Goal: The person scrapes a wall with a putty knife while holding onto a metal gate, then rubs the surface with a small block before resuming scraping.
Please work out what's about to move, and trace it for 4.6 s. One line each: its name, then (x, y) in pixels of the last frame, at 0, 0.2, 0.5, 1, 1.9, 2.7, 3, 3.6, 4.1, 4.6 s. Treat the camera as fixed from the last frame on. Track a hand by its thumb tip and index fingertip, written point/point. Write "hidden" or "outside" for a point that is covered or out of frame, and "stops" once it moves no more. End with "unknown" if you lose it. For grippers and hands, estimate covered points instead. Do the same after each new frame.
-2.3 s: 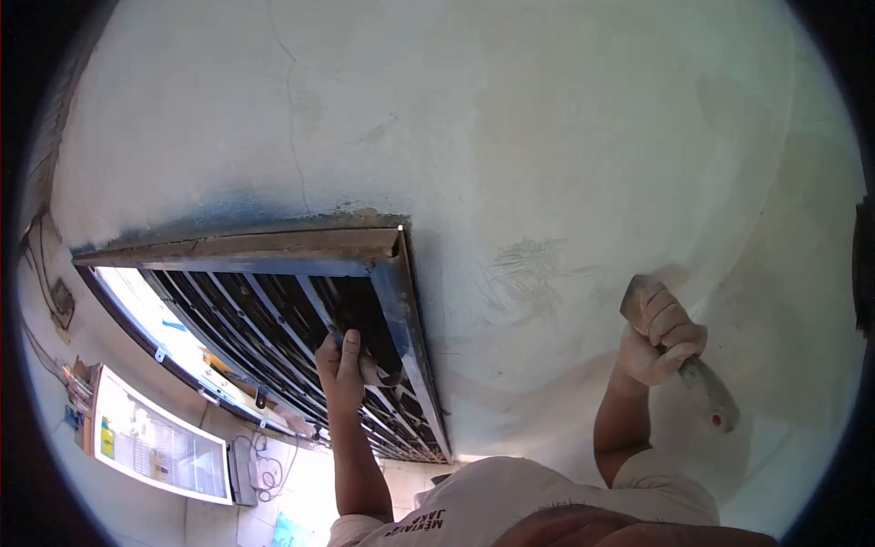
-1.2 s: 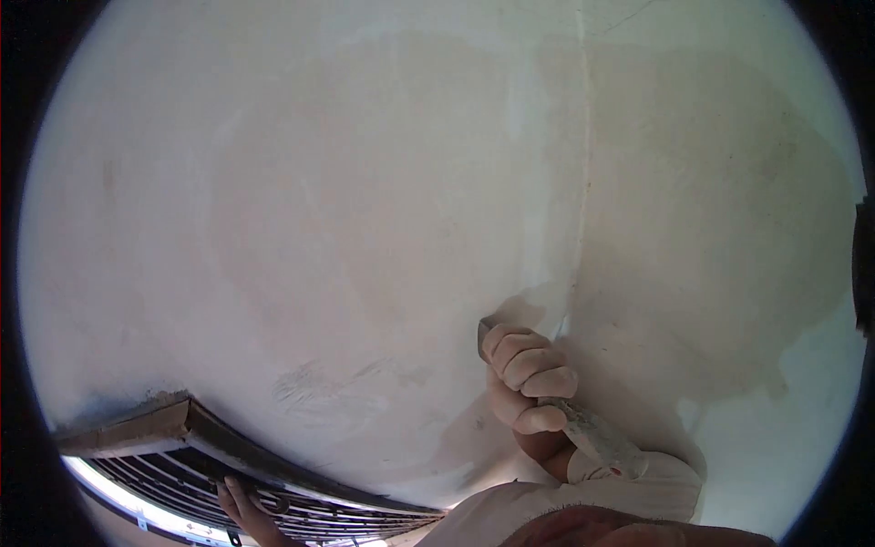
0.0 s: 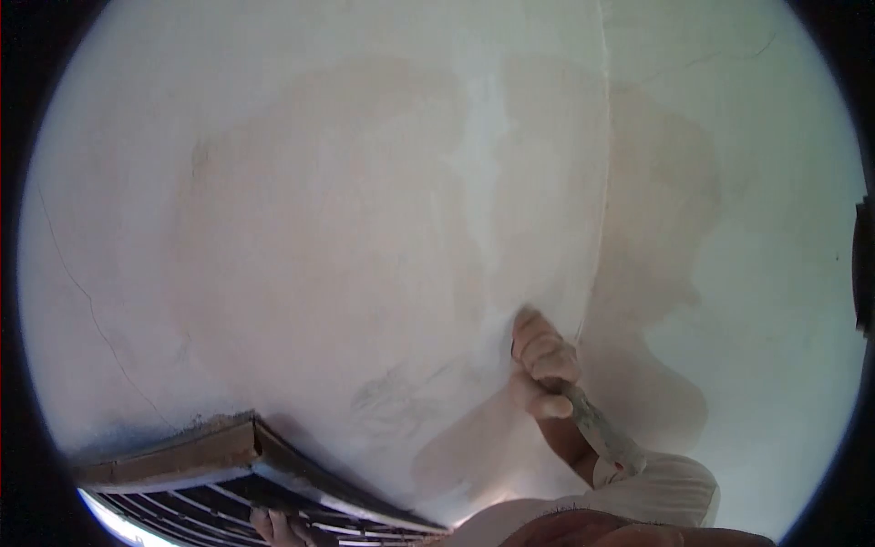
putty knife with gray-green handle: (567, 391) (577, 405) (653, 429) (604, 396) (554, 471) (575, 412) (584, 384) (653, 379) (626, 349) (605, 391)
left hand: (287, 517)/(276, 504) (271, 508)/(285, 511) (269, 509)/(285, 513) (272, 511)/(286, 513) (279, 503)/(293, 517) (279, 503)/(290, 514) (279, 504)/(292, 517) (277, 503)/(290, 513) (275, 505)/(283, 505) (271, 507)/(287, 516)
right hand: (567, 419)/(536, 374) (570, 422)/(551, 380) (670, 431)/(639, 426) (635, 392)/(574, 389) (585, 481)/(535, 459) (541, 402)/(565, 304) (525, 399)/(550, 295) (665, 366)/(651, 332) (626, 338)/(609, 336) (603, 409)/(583, 394)

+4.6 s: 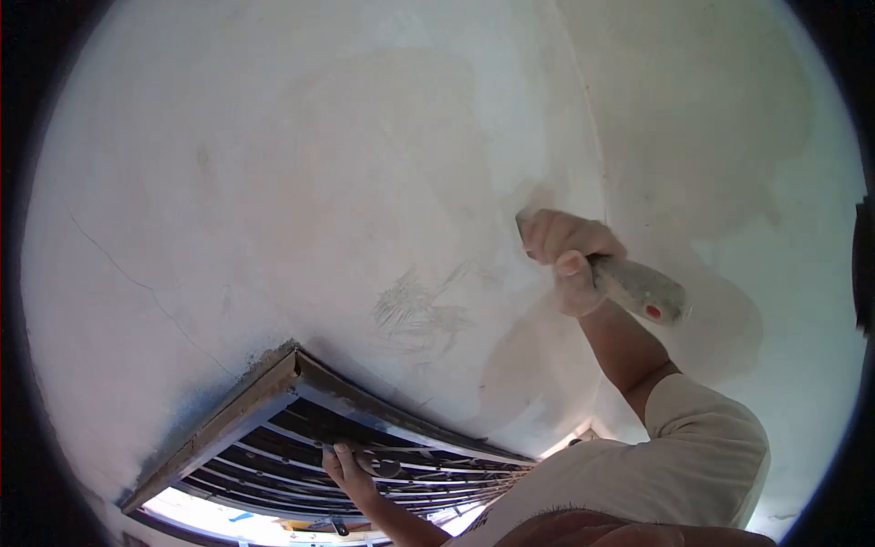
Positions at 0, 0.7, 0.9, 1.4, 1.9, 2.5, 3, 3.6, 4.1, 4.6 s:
putty knife with gray-green handle: (599, 268) (606, 249) (568, 265) (598, 318) (528, 315) (699, 305) (681, 290) (598, 259) (600, 236) (587, 240)
small brown sanding block: (375, 464) (374, 463) (382, 463) (372, 464) (375, 464) (371, 462) (375, 462) (376, 459) (376, 461) (346, 500)
left hand: (331, 443)/(348, 451) (344, 444)/(353, 445) (363, 453)/(347, 438) (341, 442)/(354, 448) (339, 442)/(353, 454) (339, 442)/(346, 439) (343, 442)/(345, 435) (338, 441)/(345, 436) (341, 438)/(353, 442) (302, 492)/(315, 485)
right hand: (593, 286)/(582, 276) (590, 236)/(586, 249) (532, 271)/(533, 250) (617, 371)/(638, 318) (488, 327)/(519, 308) (720, 367)/(703, 320) (687, 317)/(660, 300) (554, 257)/(567, 247) (592, 235)/(565, 238) (563, 236)/(547, 234)

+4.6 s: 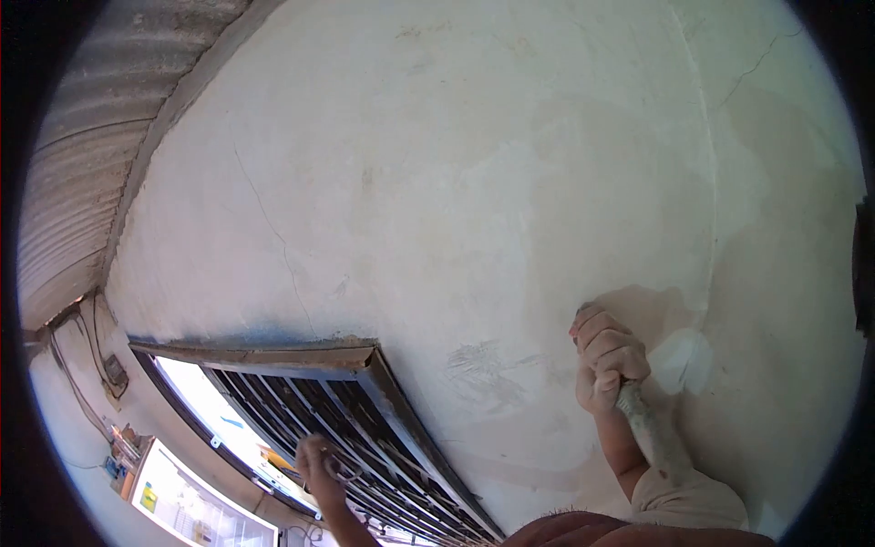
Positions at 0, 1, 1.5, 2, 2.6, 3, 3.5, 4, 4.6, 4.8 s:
putty knife with gray-green handle: (628, 391) (637, 391) (621, 397) (600, 403) (596, 413) (597, 409) (565, 416) (566, 414) (589, 411) (620, 382)
small brown sanding block: (335, 466) outside hidden hidden (279, 446) (389, 489) (382, 451) (393, 456) stops
left hand: (307, 440)/(321, 442) outside outside (255, 75)/(242, 69) (269, 446)/(274, 442) (371, 472)/(376, 472) (376, 435)/(371, 429) (388, 438)/(384, 434) stops
right hand: (605, 381)/(604, 369) (600, 394)/(604, 388) (591, 387)/(596, 377) (583, 399)/(588, 385) (576, 388)/(586, 385) (581, 386)/(586, 385) (548, 394)/(563, 389) (546, 400)/(567, 385) (570, 395)/(583, 393) (616, 372)/(607, 376)

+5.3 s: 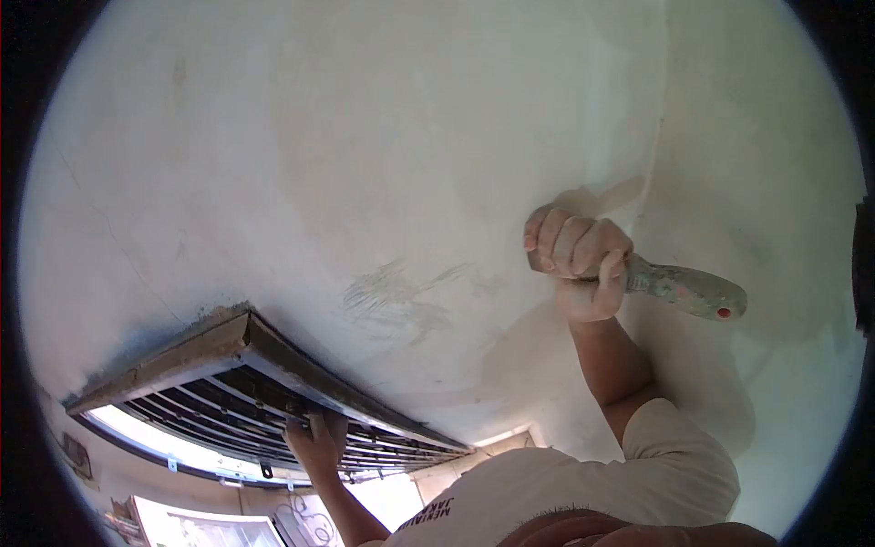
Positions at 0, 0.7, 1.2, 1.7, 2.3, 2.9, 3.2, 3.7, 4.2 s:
putty knife with gray-green handle: (634, 273) (634, 287) (630, 309) (593, 322) (641, 337) (622, 331) (641, 361) (590, 345) (608, 363)
small brown sanding block: (332, 429) (334, 432) (332, 426) (323, 423) (336, 434) (332, 433) (329, 432) (329, 445) (323, 445)
left hand: (316, 410)/(303, 406) (313, 410)/(297, 407) (315, 409)/(310, 403) (316, 402)/(306, 397) (314, 405)/(307, 403) (314, 404)/(312, 396) (305, 408)/(285, 400) (298, 418)/(271, 407) (293, 422)/(278, 411)
right hand: (625, 260)/(585, 273) (602, 268)/(577, 280) (615, 297)/(590, 288) (601, 318)/(563, 301) (634, 295)/(598, 295) (613, 321)/(581, 297) (624, 358)/(603, 329) (560, 357)/(553, 323) (568, 401)/(550, 323)

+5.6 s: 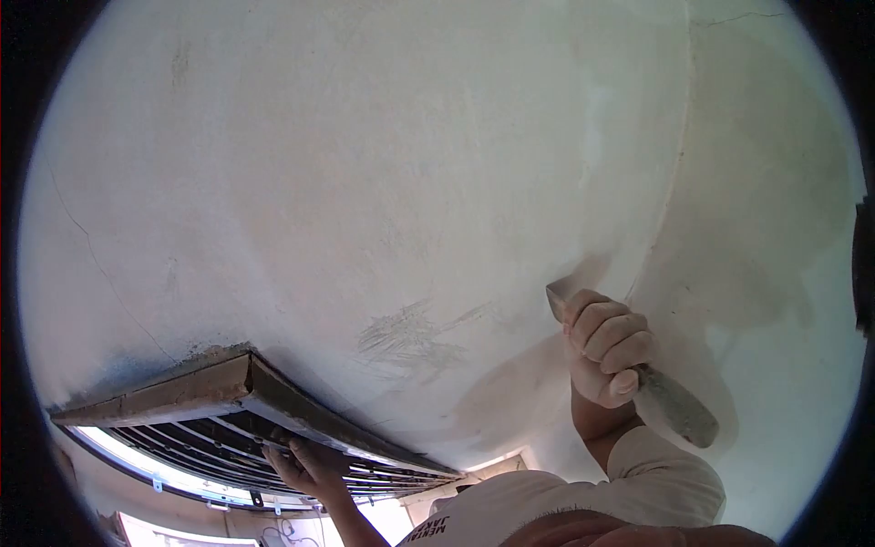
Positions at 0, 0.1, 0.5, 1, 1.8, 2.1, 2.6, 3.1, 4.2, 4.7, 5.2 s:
putty knife with gray-green handle: (633, 366) (632, 357) (659, 368) (623, 296) (624, 309) (631, 314) (653, 319) (625, 356) (595, 368) (644, 333) (661, 349)
right hand: (633, 387)/(610, 366) (640, 379)/(615, 362) (704, 393)/(663, 383) (672, 293)/(630, 316) (647, 295)/(616, 328) (660, 310)/(629, 337) (678, 309)/(636, 328) (638, 363)/(609, 356) (621, 395)/(580, 367) (683, 392)/(655, 262) (722, 407)/(694, 371)

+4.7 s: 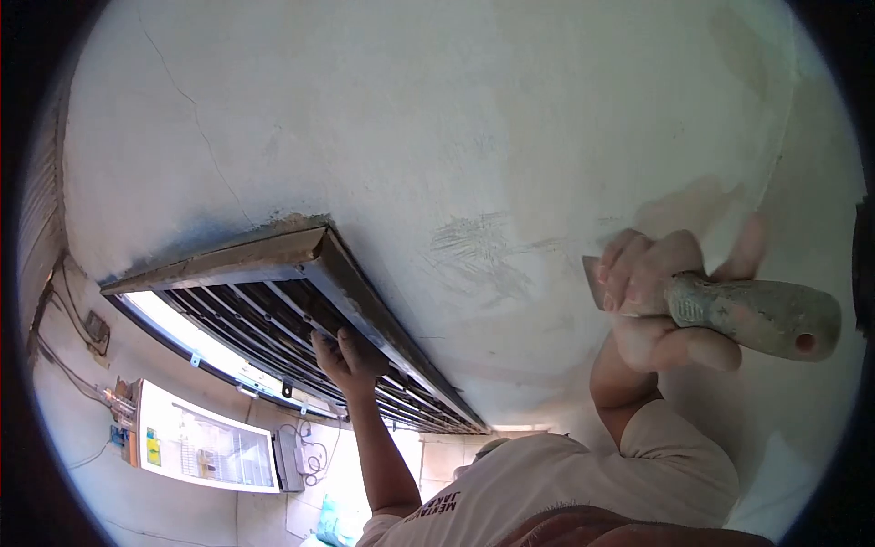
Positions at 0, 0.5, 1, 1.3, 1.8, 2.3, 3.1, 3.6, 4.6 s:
putty knife with gray-green handle: (704, 304) (715, 338) (681, 309) (677, 320) (673, 327) (650, 319) (679, 347) (668, 306) (709, 325)
right hand: (721, 392)/(730, 227) (750, 430)/(738, 380) (715, 372)/(696, 341) (697, 388)/(687, 347) (698, 403)/(684, 361) (672, 387)/(660, 346) (711, 415)/(685, 381) (701, 353)/(673, 332) (743, 383)/(703, 346)

